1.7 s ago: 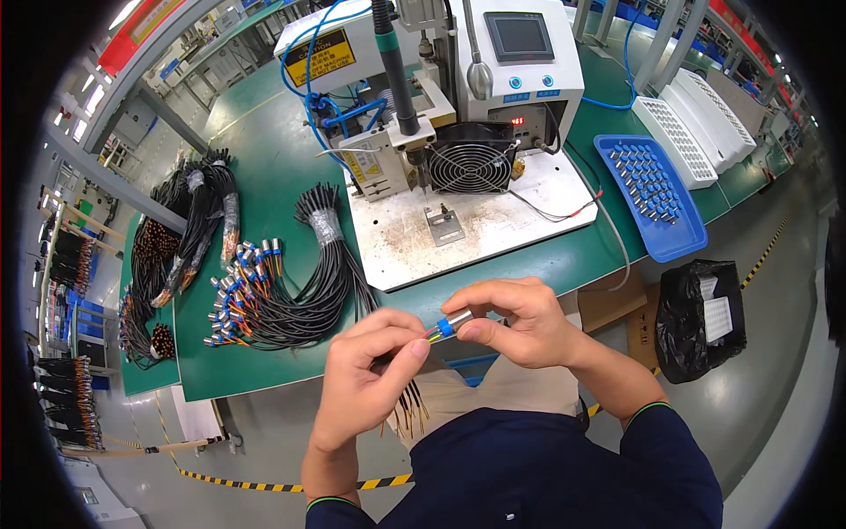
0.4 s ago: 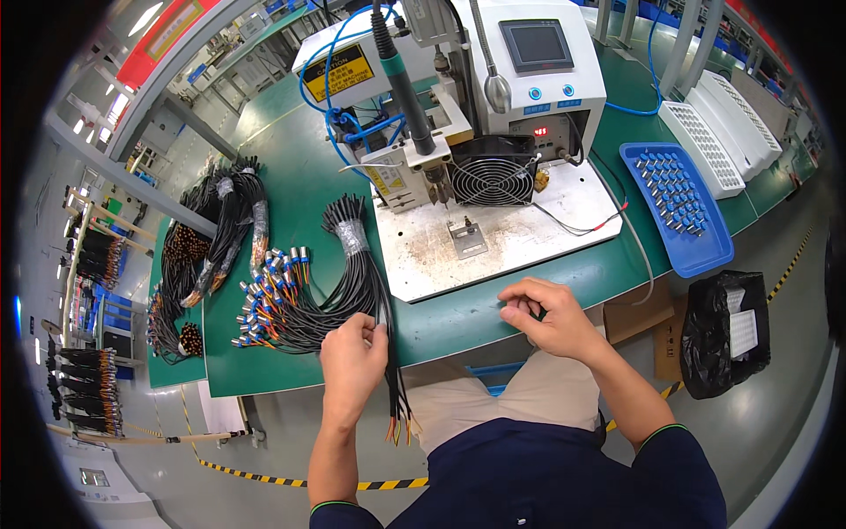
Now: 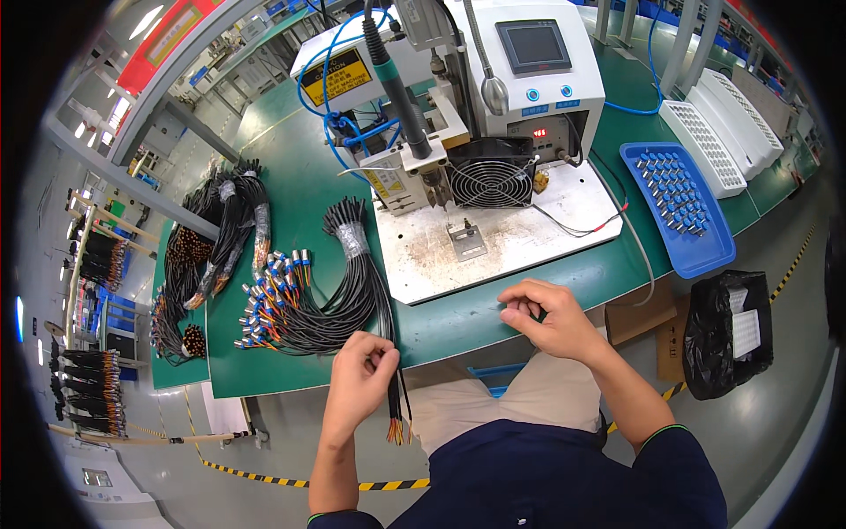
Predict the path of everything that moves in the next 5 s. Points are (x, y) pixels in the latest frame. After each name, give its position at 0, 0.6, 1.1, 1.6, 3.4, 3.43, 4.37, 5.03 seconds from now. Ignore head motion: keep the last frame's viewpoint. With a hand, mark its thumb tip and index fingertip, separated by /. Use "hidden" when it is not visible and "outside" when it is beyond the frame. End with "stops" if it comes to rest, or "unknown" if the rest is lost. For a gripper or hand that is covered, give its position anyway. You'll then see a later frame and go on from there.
black cable with colored wire ends: (394, 360) (414, 374) (474, 316) (467, 311) (422, 294) (422, 294) (429, 300) (428, 306)
blue and silver connector: hidden hidden (707, 234) (680, 227) (479, 234) (478, 233) (461, 224) (462, 224)
left hand: (385, 356)/(383, 351) (418, 397)/(429, 374) (510, 324)/(518, 317) (468, 280)/(476, 287) (429, 241)/(436, 245) (430, 240)/(436, 245) (441, 237)/(444, 237) (443, 238)/(443, 236)
right hand: (502, 317)/(501, 304) (569, 289)/(569, 276) (698, 236)/(707, 228) (672, 231)/(682, 228) (481, 240)/(477, 228) (478, 236)/(473, 222) (467, 233)/(462, 219) (469, 232)/(462, 218)

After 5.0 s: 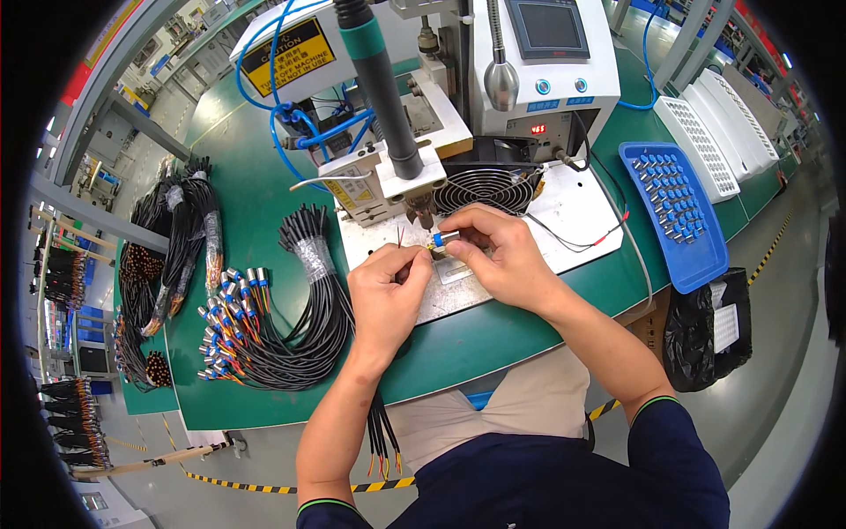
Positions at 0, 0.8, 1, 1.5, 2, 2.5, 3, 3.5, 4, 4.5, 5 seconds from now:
black cable with colored wire ends: (408, 339) (409, 338) (408, 337) (409, 338) (409, 337) (409, 336) (409, 320) (411, 319) (412, 315) (413, 320) (403, 332)
left hand: (422, 258)/(422, 254) (422, 258)/(421, 252) (422, 258)/(421, 252) (421, 257)/(420, 252) (421, 258)/(420, 252) (421, 256)/(419, 254) (397, 244)/(393, 237) (394, 244)/(392, 238) (381, 237)/(386, 236) (403, 252)/(403, 246) (414, 252)/(417, 253)

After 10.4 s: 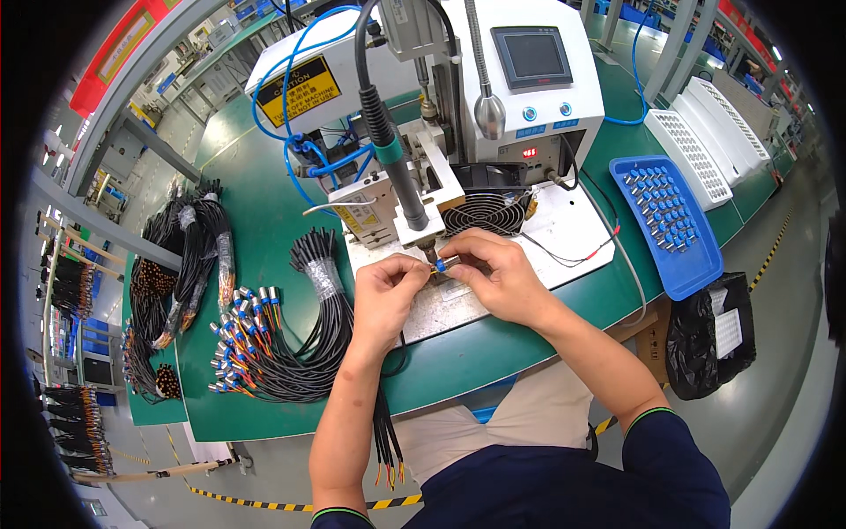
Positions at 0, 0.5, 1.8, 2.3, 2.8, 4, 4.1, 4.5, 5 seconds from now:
black cable with colored wire ends: (403, 341) (403, 340) (403, 341) (403, 338) (380, 358) hidden hidden hidden hidden
blue and silver connector: (446, 264) (447, 265) (446, 263) (449, 266) (447, 331) hidden hidden hidden hidden
black cable with colored wire ends: hidden hidden hidden hidden hidden (367, 400) (361, 427) (426, 412) (450, 352)
left hand: (424, 271)/(428, 273) (423, 271)/(427, 274) (424, 269)/(428, 272) (423, 280)/(429, 287) (393, 348)/(396, 359) (364, 388)/(360, 374) (365, 412)/(364, 392) (443, 429)/(453, 412) (492, 352)/(498, 341)
right hand: (452, 274)/(444, 258) (452, 274)/(444, 257) (451, 273)/(443, 258) (457, 277)/(448, 259) (484, 348)/(468, 309) (521, 367)/(518, 339) (558, 352)/(558, 324) (687, 260)/(696, 247) (679, 246)/(687, 243)

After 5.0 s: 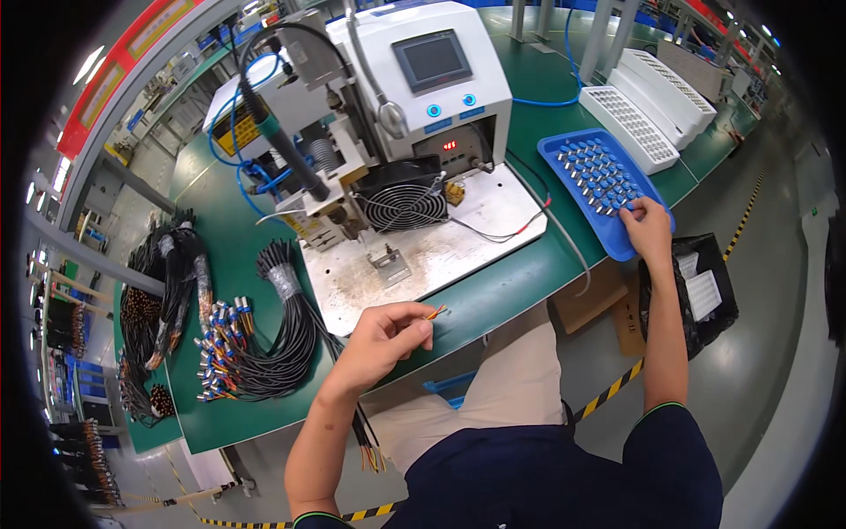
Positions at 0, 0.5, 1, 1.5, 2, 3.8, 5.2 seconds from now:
black cable with colored wire ends: (390, 331) (371, 329) (362, 335) (347, 330) (342, 327) (352, 325) (353, 326)
blue and silver connector: (632, 212) (506, 254) (420, 270) (412, 267) (402, 258) (380, 249) (381, 249)
left hand: (427, 327)/(435, 318) (387, 304)/(398, 302) (354, 292)/(359, 294) (355, 297)/(359, 291) (353, 284)/(356, 288) (362, 264)/(366, 267) (363, 265)/(366, 266)
right hand: (622, 212)/(631, 208) (498, 263)/(502, 248) (413, 287)/(414, 274) (408, 285)/(407, 270) (399, 271)/(400, 256) (384, 255)/(377, 243) (387, 257)/(377, 244)

